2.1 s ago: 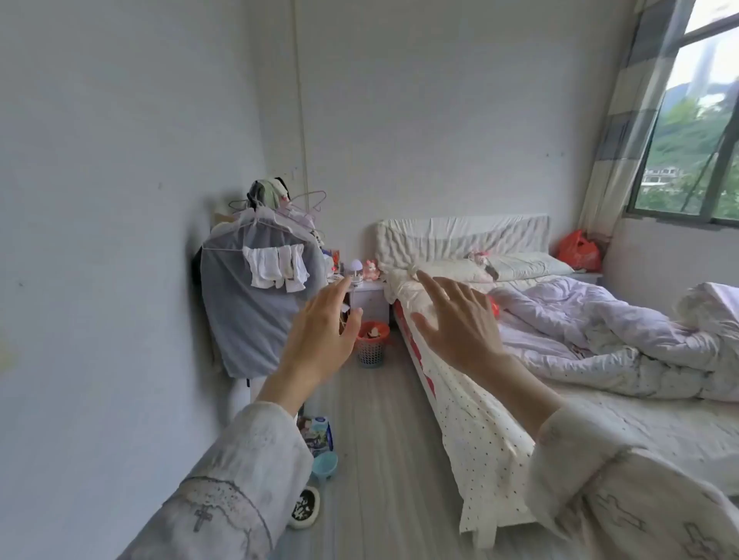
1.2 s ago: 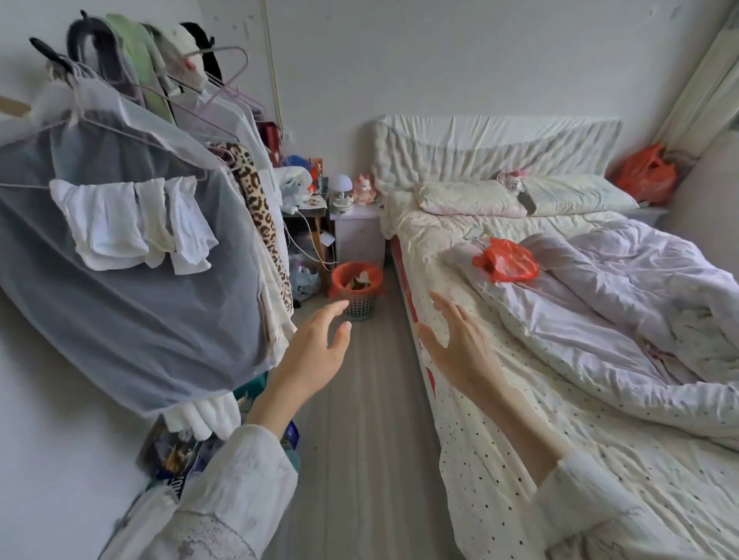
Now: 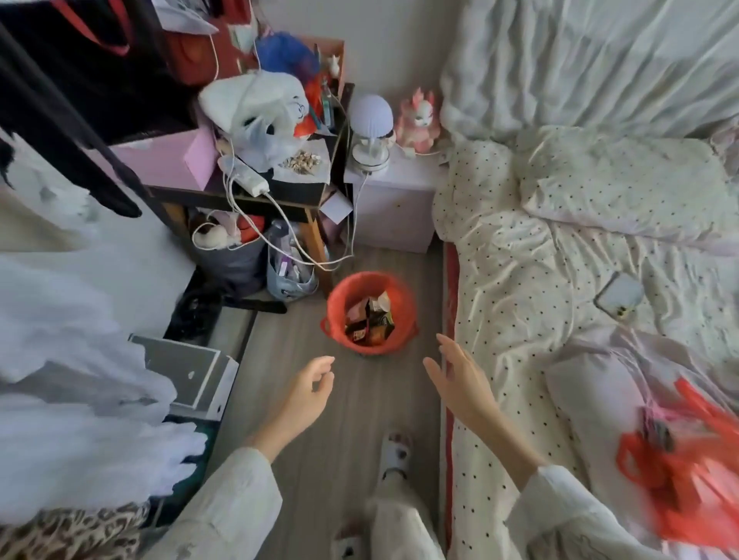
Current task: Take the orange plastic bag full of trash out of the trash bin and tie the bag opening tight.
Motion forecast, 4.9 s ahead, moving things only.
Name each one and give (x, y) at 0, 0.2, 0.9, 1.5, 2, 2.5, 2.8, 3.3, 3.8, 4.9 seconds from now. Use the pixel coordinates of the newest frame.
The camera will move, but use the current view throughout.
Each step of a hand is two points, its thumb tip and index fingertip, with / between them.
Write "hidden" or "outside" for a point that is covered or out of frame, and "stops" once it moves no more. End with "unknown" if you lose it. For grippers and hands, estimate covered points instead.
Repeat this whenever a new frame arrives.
orange plastic trash bag with cans and cartons: (369, 313) (369, 313) (369, 313) (368, 305) (371, 309) (372, 295) (373, 285) (380, 260) (359, 245) (353, 439)
left hand: (330, 373)/(336, 358) (333, 339)/(335, 334) (330, 327)/(333, 336) (329, 322)/(334, 325) (329, 317)/(329, 314) (332, 281)/(332, 279) (344, 284)/(346, 286) (356, 248)/(363, 250) (328, 212)/(338, 216) (327, 403)/(329, 408)
right hand: (425, 356)/(437, 330) (414, 316)/(423, 301) (376, 365)/(376, 352) (407, 338)/(402, 356) (415, 330)/(414, 330) (421, 292)/(417, 297) (408, 282)/(398, 275) (404, 225)/(397, 232) (395, 201)/(388, 209) (384, 404)/(382, 400)

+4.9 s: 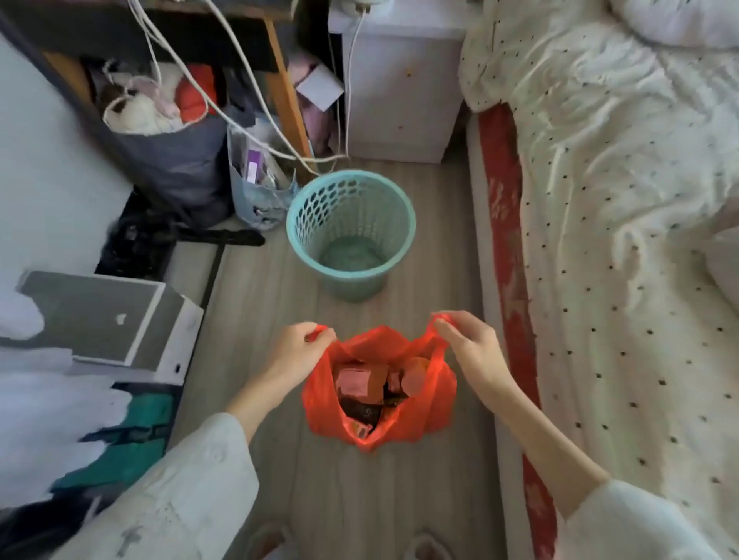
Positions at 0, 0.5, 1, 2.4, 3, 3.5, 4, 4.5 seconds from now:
orange plastic trash bag with cans and cartons: (380, 387) (373, 394) (375, 399) (367, 412) stops
left hand: (332, 329)/(335, 339) (360, 339)/(347, 303) (341, 315)/(339, 303) (316, 341)/(326, 359) (338, 354)/(345, 367) (357, 362)/(358, 375) (368, 381)/(359, 394) (362, 371)/(374, 389)
right hand: (434, 321)/(427, 317) (411, 332)/(425, 310) (400, 343)/(396, 358) (411, 359)/(406, 357) (405, 356)/(398, 356) (383, 372)/(391, 378) (385, 362)/(381, 387) (382, 364)/(378, 358)

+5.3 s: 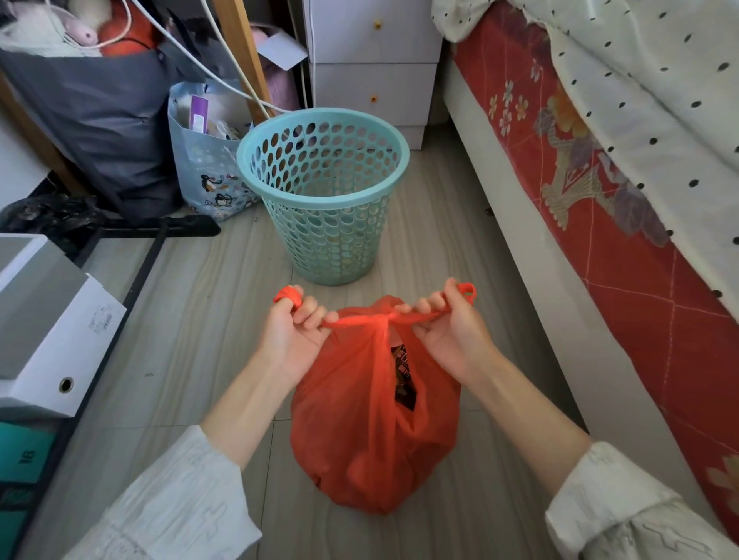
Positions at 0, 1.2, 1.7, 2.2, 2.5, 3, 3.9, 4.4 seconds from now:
orange plastic trash bag with cans and cartons: (375, 404) (394, 402) (397, 408) (395, 408) (386, 404) (383, 388) (381, 430) (393, 412)
left hand: (310, 296)/(298, 300) (257, 323)/(275, 310) (306, 367)/(317, 357) (357, 347)/(364, 346) (333, 313)/(358, 328) (313, 322)/(323, 341) (375, 366)/(361, 342) (389, 387)/(352, 398)
right hand: (447, 276)/(442, 307) (460, 314)/(449, 340) (420, 382)/(433, 381) (414, 385)/(419, 395) (433, 330)/(414, 345) (445, 328)/(441, 331) (370, 352)/(369, 388) (399, 346)/(390, 368)

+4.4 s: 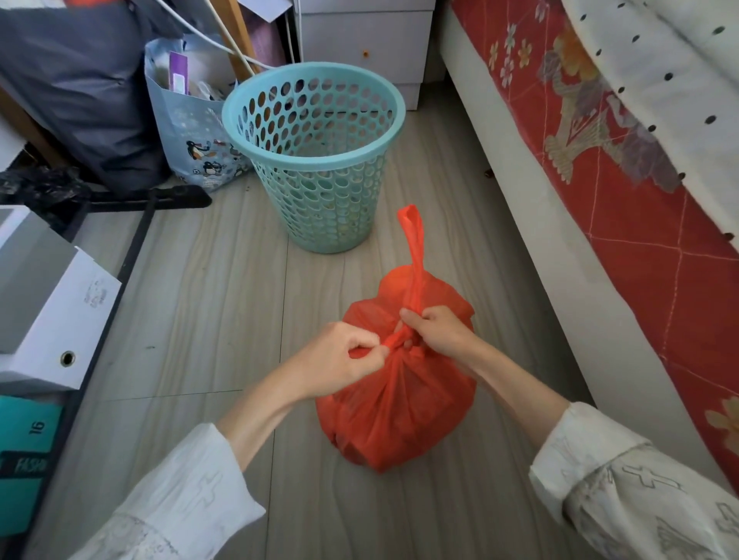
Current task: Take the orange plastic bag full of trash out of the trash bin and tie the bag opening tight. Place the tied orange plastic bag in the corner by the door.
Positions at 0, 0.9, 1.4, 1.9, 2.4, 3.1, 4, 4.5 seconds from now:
orange plastic trash bag with cans and cartons: (395, 372) (392, 383) (390, 376) (389, 381) (382, 369) (385, 368) (371, 215) hidden
left hand: (391, 346)/(354, 358) (395, 356)/(400, 353) (389, 348)/(387, 350) (391, 351)/(386, 354) (383, 337)/(380, 325) (385, 339)/(375, 351) (350, 299)/(338, 329) unknown
right hand: (399, 309)/(391, 331) (395, 352)/(401, 356) (396, 343)/(396, 328) (395, 346)/(397, 336) (395, 341)/(390, 322) (408, 308)/(414, 310) (438, 208)/(472, 178) unknown

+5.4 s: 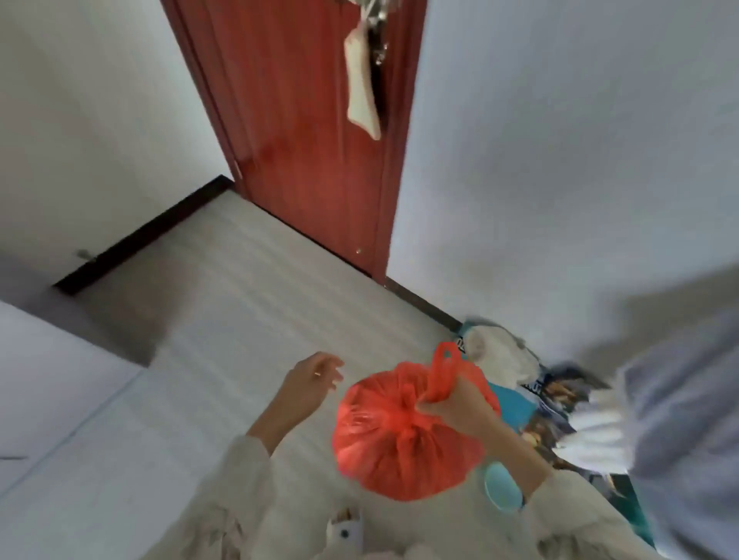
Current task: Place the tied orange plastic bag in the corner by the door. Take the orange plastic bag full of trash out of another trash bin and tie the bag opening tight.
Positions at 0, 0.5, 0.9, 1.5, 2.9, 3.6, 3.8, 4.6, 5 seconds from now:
orange plastic trash bag with cans and cartons: (406, 430) (244, 225) (192, 160) (162, 145) (187, 180) (187, 180) hidden hidden hidden
left hand: (331, 364)/(343, 371) (169, 223)/(182, 210) (113, 170)/(122, 162) (112, 147)/(117, 138) (136, 161)/(141, 160) (34, 228)/(32, 223) outside outside unknown
right hand: (418, 407)/(427, 412) (228, 186)/(234, 191) (168, 131)/(171, 131) (159, 134)/(168, 138) (162, 146)/(160, 149) (28, 195)/(32, 192) outside outside unknown

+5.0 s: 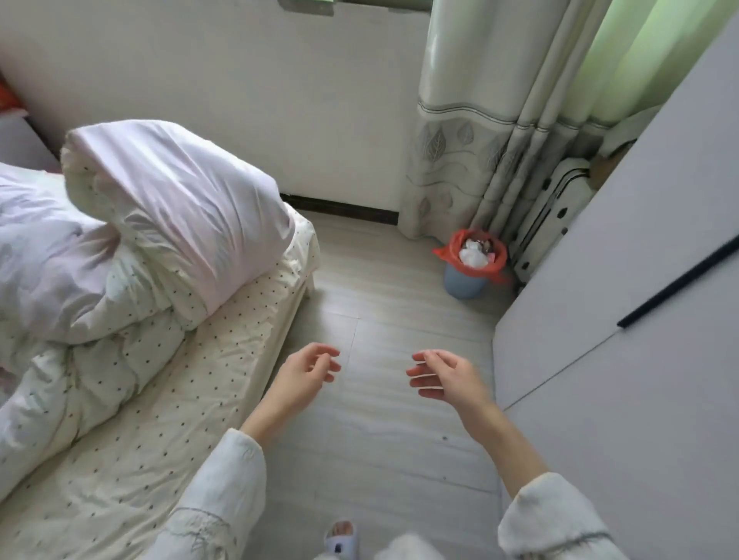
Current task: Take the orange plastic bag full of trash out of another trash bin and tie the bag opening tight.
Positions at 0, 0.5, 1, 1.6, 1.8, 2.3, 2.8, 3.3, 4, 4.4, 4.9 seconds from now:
orange plastic trash bag with tissue and cardboard: hidden (71, 180) (71, 180) (71, 180) (71, 180) (71, 180) (71, 180) (71, 180) (60, 173) (59, 169) (51, 151)
left hand: (328, 355)/(342, 356) (358, 183)/(368, 177) (304, 113)/(309, 111) (204, 74)/(208, 73) (171, 59)/(175, 59) (78, 73)/(83, 75) (48, 109)/(53, 109) (69, 181)/(71, 184) (50, 188)/(50, 187) (34, 184)/(34, 182) (12, 145)/(13, 144)
right hand: (424, 353)/(410, 361) (410, 169)/(403, 173) (335, 96)/(330, 100) (226, 54)/(224, 59) (187, 41)/(187, 47) (97, 53)/(98, 61) (62, 82)/(62, 86) (84, 159)/(89, 164) (96, 168)/(99, 174) (89, 161)/(88, 160) (39, 124)/(40, 125)

